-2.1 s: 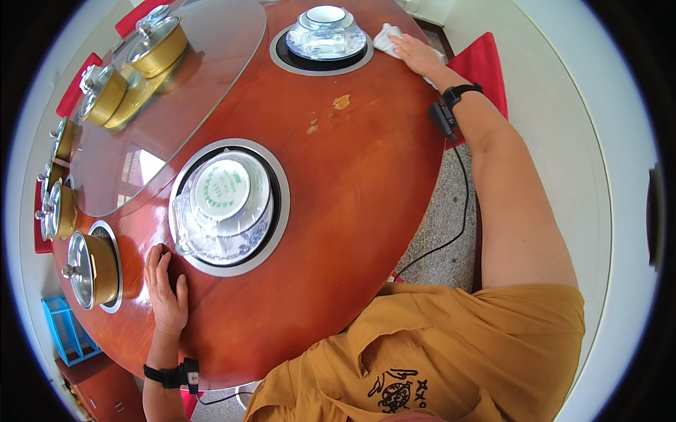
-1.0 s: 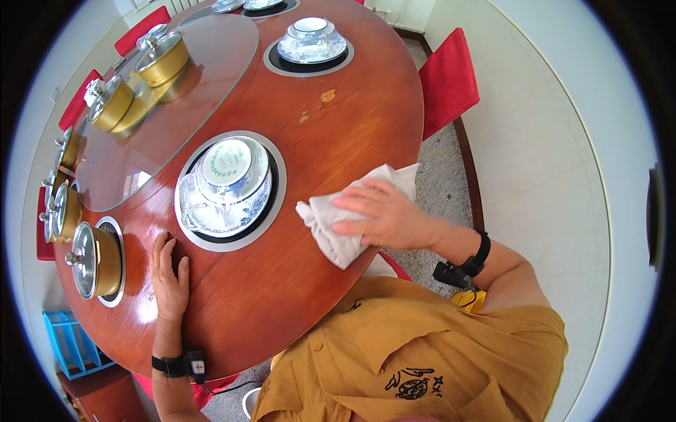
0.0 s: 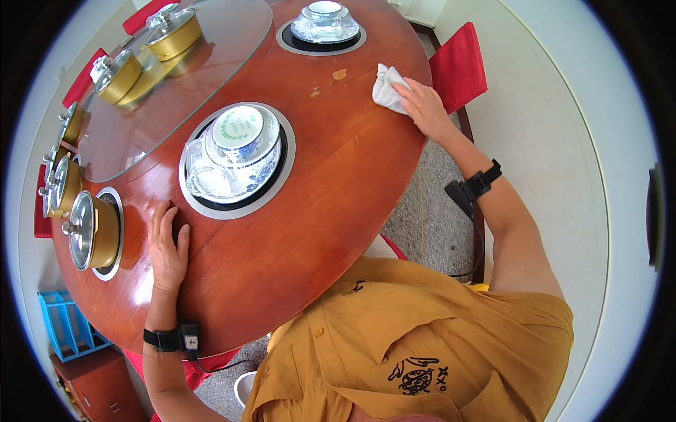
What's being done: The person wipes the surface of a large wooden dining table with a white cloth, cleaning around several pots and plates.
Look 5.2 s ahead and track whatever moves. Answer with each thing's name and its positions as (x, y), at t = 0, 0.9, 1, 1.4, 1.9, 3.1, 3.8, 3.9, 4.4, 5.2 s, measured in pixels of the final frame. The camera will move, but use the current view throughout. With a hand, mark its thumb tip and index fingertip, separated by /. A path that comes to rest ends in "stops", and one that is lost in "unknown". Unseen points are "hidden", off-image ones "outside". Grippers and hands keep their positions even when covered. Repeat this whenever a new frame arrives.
white cloth: (393, 91) (289, 275) (295, 270) (302, 253) (136, 295) (147, 272) (154, 181) (162, 178) (168, 187) (138, 253)
left hand: (183, 227)/(174, 208) (192, 231)/(185, 208) (207, 241)/(203, 213) (334, 290)/(347, 254) (154, 307)/(140, 287) (183, 286)/(159, 256) (176, 170)/(170, 149) (185, 166)/(182, 144) (197, 173)/(191, 150) (153, 248)/(141, 225)
right hand: (403, 103)/(395, 85) (307, 276)/(267, 243) (334, 222)/(292, 181) (411, 119)/(391, 98) (403, 137)/(381, 114) (410, 155)/(391, 136) (395, 152)/(381, 138) (389, 154)/(376, 141) (367, 156)/(357, 143) (374, 159)/(363, 146)

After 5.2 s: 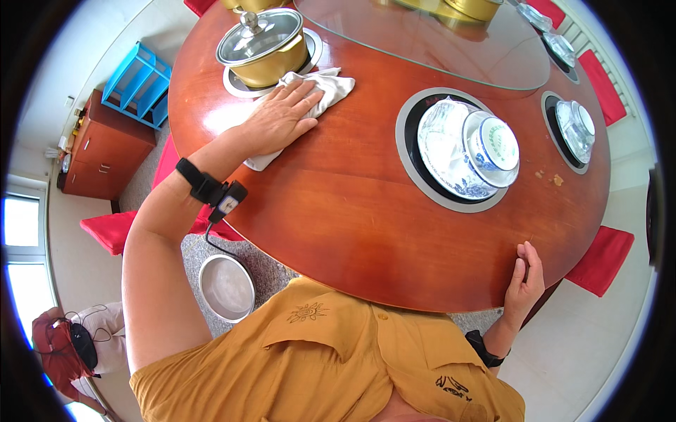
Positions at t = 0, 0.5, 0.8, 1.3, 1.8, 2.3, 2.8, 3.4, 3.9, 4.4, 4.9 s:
white cloth: (299, 108) (335, 63) (304, 106) (214, 97) (212, 81) (225, 115) (297, 153) (390, 218) (393, 217) (391, 215) (353, 159)
left hand: (313, 118)/(321, 89) (358, 69)/(351, 48) (322, 115)/(326, 88) (228, 91)/(228, 78) (230, 72)/(232, 62) (245, 112)/(247, 94) (308, 197)/(322, 156) (388, 276)/(416, 242) (389, 279)/(417, 242) (386, 268)/(414, 237) (345, 189)/(372, 158)

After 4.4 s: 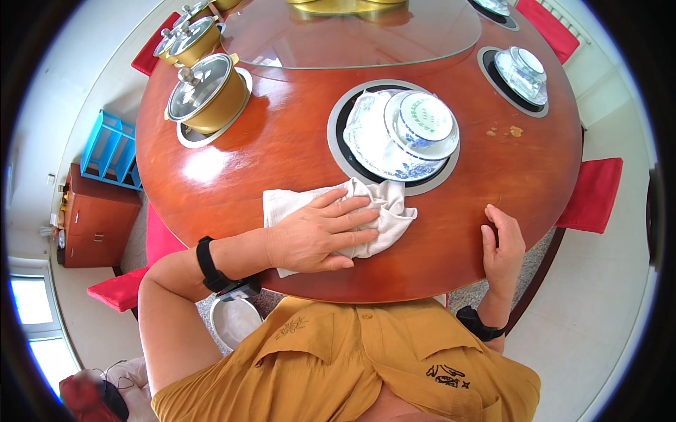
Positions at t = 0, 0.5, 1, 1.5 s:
white cloth: (343, 219) (297, 178) (182, 173) (165, 144)
left hand: (351, 270)/(373, 235) (298, 207)/(315, 172) (189, 168)/(186, 151) (169, 136)/(165, 127)
right hand: (487, 224)/(491, 208) (488, 227)/(492, 211) (490, 226)/(493, 210) (500, 224)/(501, 209)

